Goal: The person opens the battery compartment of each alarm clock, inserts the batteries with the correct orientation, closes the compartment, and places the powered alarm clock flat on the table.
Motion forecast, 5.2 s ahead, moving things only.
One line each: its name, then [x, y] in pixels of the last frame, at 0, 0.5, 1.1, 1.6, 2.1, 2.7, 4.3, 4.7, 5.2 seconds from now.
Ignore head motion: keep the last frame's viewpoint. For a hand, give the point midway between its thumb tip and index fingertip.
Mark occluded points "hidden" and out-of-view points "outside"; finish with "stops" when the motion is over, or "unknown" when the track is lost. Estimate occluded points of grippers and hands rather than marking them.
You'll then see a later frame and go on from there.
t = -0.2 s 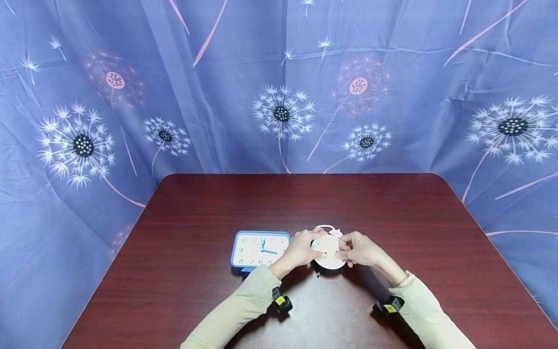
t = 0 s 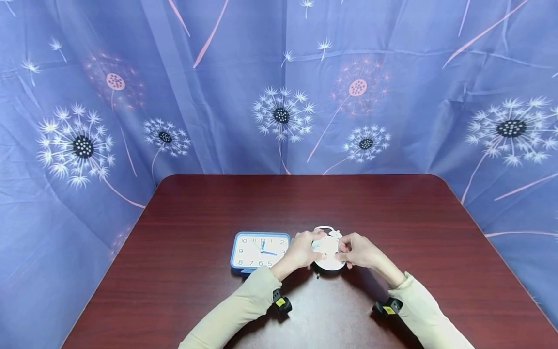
round black alarm clock: [330, 253] [330, 254] [330, 254] [330, 254] [331, 249] [333, 242] [338, 235] stops
left hand: [329, 245] [329, 244] [328, 254] [330, 256] [332, 252] [333, 244] [338, 236] [338, 239] [327, 234]
right hand: [345, 256] [345, 257] [339, 254] [339, 253] [341, 248] [345, 239] [345, 242] [343, 241] [342, 237]

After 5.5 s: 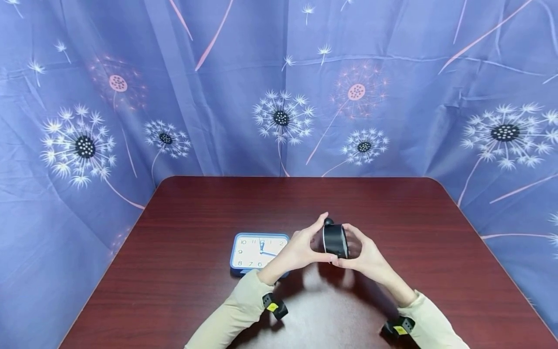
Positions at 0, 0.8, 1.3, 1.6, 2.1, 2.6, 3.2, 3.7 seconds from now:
round black alarm clock: [335, 240] [337, 246] [336, 247] [335, 248] [335, 254] stops
left hand: [334, 233] [336, 246] [335, 249] [335, 250] [332, 256] stops
right hand: [340, 243] [338, 247] [339, 249] [340, 249] [339, 254] stops

